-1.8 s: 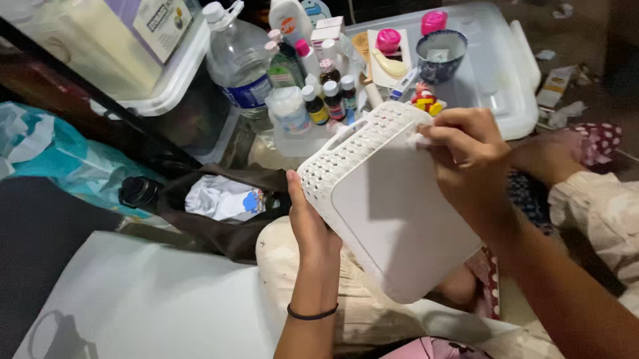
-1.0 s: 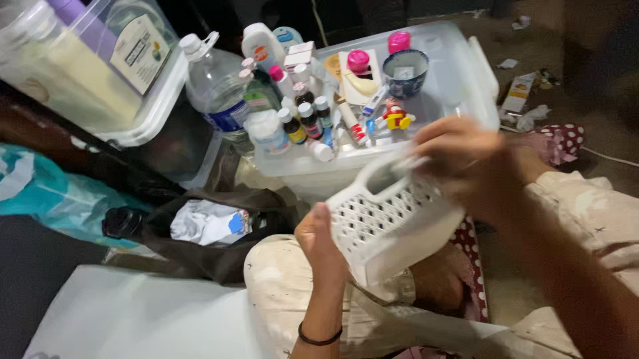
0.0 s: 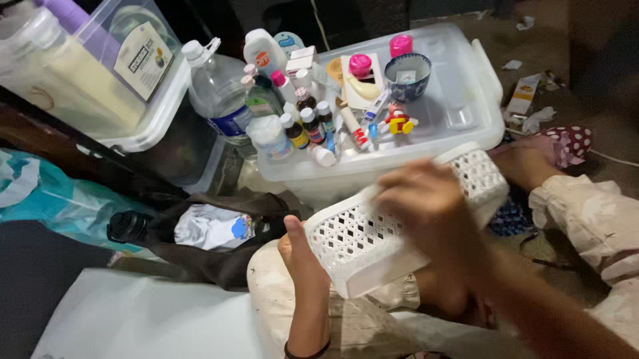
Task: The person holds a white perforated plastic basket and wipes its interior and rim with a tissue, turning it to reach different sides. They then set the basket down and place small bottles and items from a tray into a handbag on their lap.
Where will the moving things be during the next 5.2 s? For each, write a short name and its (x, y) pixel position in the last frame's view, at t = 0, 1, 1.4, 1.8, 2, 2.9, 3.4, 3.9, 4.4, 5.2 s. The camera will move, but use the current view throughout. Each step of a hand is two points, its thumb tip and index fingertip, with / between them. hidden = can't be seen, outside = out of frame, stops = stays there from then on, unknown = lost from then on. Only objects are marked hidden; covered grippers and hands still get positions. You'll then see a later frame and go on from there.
white perforated plastic basket: (399, 224) (394, 223) (391, 212) (403, 211) (398, 216) (417, 196) (419, 192) (426, 203) (409, 199) (337, 175)
white tissue: (373, 195) (421, 179) (422, 179) (411, 205) (405, 223) (378, 291) (371, 263) (367, 222) (349, 208) (344, 223)
left hand: (285, 224)/(311, 243) (307, 205)/(328, 233) (293, 202)/(326, 194) (298, 202)/(332, 196) (301, 202)/(333, 197) (298, 185)/(333, 174) (304, 185)/(335, 179) (301, 191)/(333, 178) (288, 195)/(325, 180) (222, 204)/(254, 180)
right hand: (395, 202)/(398, 206) (416, 178)/(407, 166) (425, 199)/(418, 190) (391, 208)/(382, 202) (432, 179)/(426, 166) (372, 280)/(376, 271) (385, 262)/(370, 248) (381, 246)/(379, 239) (381, 206)/(375, 207) (365, 195)/(358, 199)

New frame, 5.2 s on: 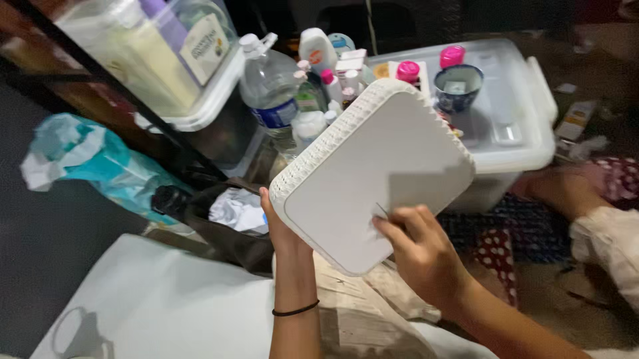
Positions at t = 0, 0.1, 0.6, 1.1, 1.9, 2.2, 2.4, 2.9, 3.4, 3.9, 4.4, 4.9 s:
white perforated plastic basket: (371, 177) (359, 174) (359, 194) (372, 196) (412, 201) (391, 215) (373, 213) (372, 215) (391, 220) (389, 216) (397, 205) (385, 222)
white tissue: (377, 221) (376, 168) (385, 153) (342, 202) (371, 132) (325, 194) (390, 161) (389, 155) (427, 147) (413, 138) (372, 147) (425, 164)
left hand: (260, 191)/(292, 173) (251, 188)/(285, 169) (249, 192)/(282, 175) (259, 195)/(295, 180) (298, 213)/(318, 199) (321, 184)/(336, 178) (292, 194)/(312, 182) (294, 194)/(316, 183) (326, 197)/(341, 197) (321, 201)/(331, 214) (357, 180)/(344, 187) (295, 193)/(304, 214)
right hand: (401, 196)/(394, 199) (380, 179)/(377, 174) (372, 155)/(372, 162) (358, 194)/(356, 172) (389, 141)/(385, 132) (335, 183)/(331, 172) (389, 156)/(381, 158) (381, 151)/(380, 150) (425, 142)/(423, 145) (427, 144)/(429, 145) (393, 151)/(392, 149) (427, 185)/(429, 169)

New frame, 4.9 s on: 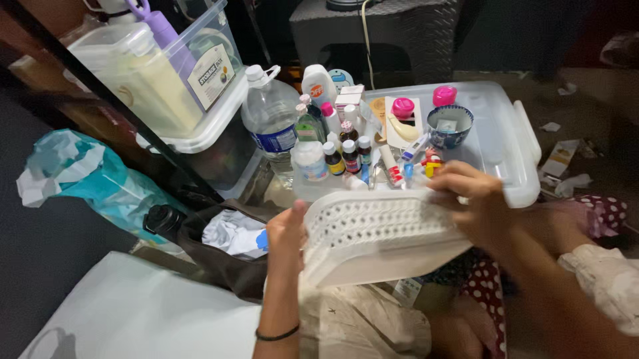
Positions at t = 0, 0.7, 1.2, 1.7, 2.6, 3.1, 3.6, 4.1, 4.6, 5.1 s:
white perforated plastic basket: (384, 237) (396, 288) (435, 300) (477, 225) (301, 211) (331, 203) (366, 193) (481, 119) (550, 94) (505, 120)
white tissue: (424, 182) (518, 193) (607, 133) hidden hidden hidden hidden hidden hidden hidden
blue patterned ceramic cup: (449, 126) (449, 126) (449, 126) (449, 126) (449, 126) (449, 126) (464, 119) (592, 54) (529, 144) (536, 172)
left hand: (296, 205)/(304, 227) (292, 266)/(282, 272) (351, 306)/(322, 301) (351, 312)/(339, 301) (309, 299)/(298, 299) unknown
right hand: (426, 203)/(427, 188) (535, 197)/(525, 184) (612, 155)/(604, 154) (531, 239)/(517, 240) (501, 175)/(495, 162) (570, 133)/(575, 125) (426, 165)/(432, 111) (568, 80)/(626, 13) (514, 188)/(499, 131) (528, 122)/(549, 95)

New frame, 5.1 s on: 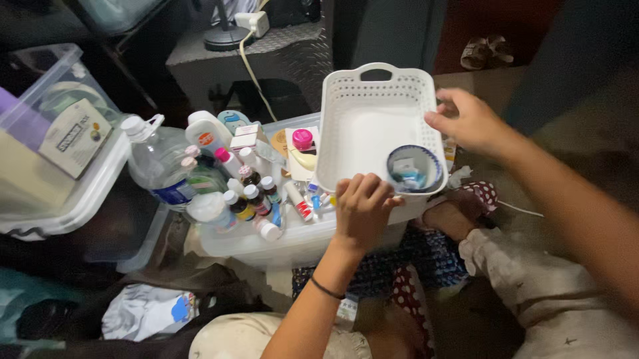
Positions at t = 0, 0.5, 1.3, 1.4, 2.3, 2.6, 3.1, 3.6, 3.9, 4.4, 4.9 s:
white perforated plastic basket: (381, 132) (393, 140) (492, 152) (485, 183) (444, 217) (444, 217) (444, 217) hidden hidden hidden hidden
small white and blue packet: (346, 311) hidden hidden hidden (440, 253) (456, 198) hidden hidden hidden hidden hidden
dark brown handbag: (158, 311) (158, 311) (158, 311) (158, 311) (158, 311) (158, 311) (158, 311) (158, 311) (158, 311) (180, 288) (201, 291)
left hand: (404, 199)/(389, 195) (428, 192)/(417, 170) (393, 246)/(386, 243) (372, 262)/(361, 264) (433, 241)/(430, 250) (440, 245)/(431, 248) (394, 232)/(397, 248) (348, 214)/(311, 174) (202, 260)/(183, 253) (183, 244)/(176, 248) (236, 262)/(233, 252)
right hand: (425, 119)/(437, 93) (466, 138)/(463, 138) (550, 168)/(552, 164) (540, 191)/(542, 187) (439, 257)/(436, 225) (451, 194)/(450, 186) (438, 159)/(439, 163) (360, 173)/(352, 132) (344, 193)/(325, 169) (257, 228)/(242, 213) (282, 270)/(272, 266)

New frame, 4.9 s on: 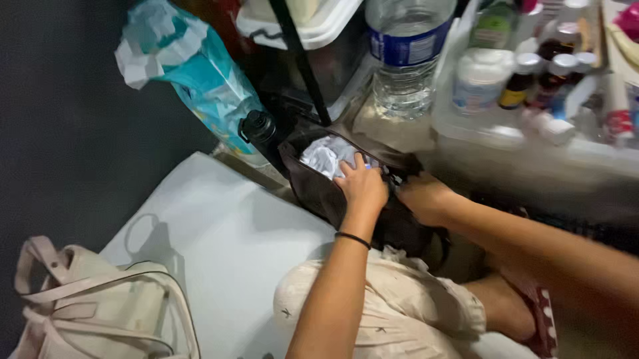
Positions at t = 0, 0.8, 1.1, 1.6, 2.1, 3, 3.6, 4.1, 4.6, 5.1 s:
dark brown handbag: (357, 194) (361, 226) (353, 239) (365, 220) (363, 216) (359, 215) (360, 213) (372, 212) (367, 210) (374, 212)
white lotion bottles with orange logo: (532, 0) (532, 0) (532, 0) (532, 0) (532, 0) outside (382, 207) (406, 213) hidden hidden
left hand: (380, 182)/(379, 172) (392, 251)/(395, 245) (379, 249)/(379, 241) (403, 224)/(394, 234) (445, 242)/(425, 235) (428, 233)/(419, 220) (443, 246)/(436, 218) (461, 266)/(461, 256) (431, 241)/(427, 234) (407, 204)/(396, 194)
right hand: (420, 213)/(410, 204) (471, 295)/(451, 280) (473, 326)/(465, 307) (470, 252)/(437, 249) outside outside (397, 206)/(387, 213) (422, 215)/(417, 216) (426, 215)/(417, 212) (428, 158)/(392, 161)

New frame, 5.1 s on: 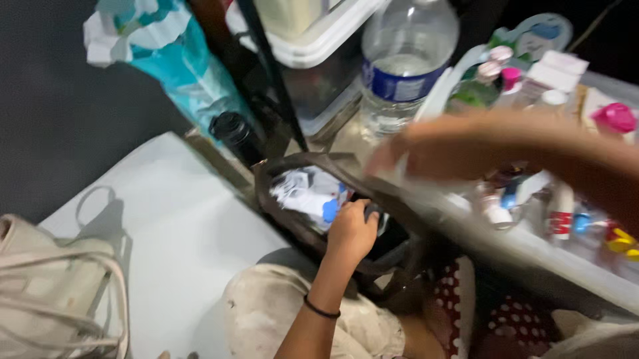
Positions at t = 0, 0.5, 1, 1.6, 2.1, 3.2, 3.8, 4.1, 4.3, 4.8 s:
dark brown handbag: (337, 217) (339, 216) (342, 214) (341, 209) (338, 209) (342, 219) (349, 215) (353, 213) (350, 215) (346, 209)
pair of green bottles with patterned caps: (476, 90) (456, 88) (460, 91) (358, 126) (351, 222) hidden hidden hidden hidden hidden
left hand: (374, 214)/(366, 201) (377, 197)/(368, 193) (381, 241)/(374, 234) (381, 260)/(376, 253) (377, 264)/(378, 263) (383, 305)/(385, 308) (384, 268)/(382, 264) (383, 200)/(369, 194) (401, 204)/(378, 191) (405, 208)/(393, 203)
right hand: (401, 173)/(366, 169) (446, 91)/(441, 50) (454, 99)/(448, 71) (371, 132)/(357, 93) (388, 240)/(370, 237) (417, 239)/(406, 238) (412, 233)/(378, 228) (407, 229)/(393, 222) (409, 236)/(391, 231) (408, 246)/(404, 242)

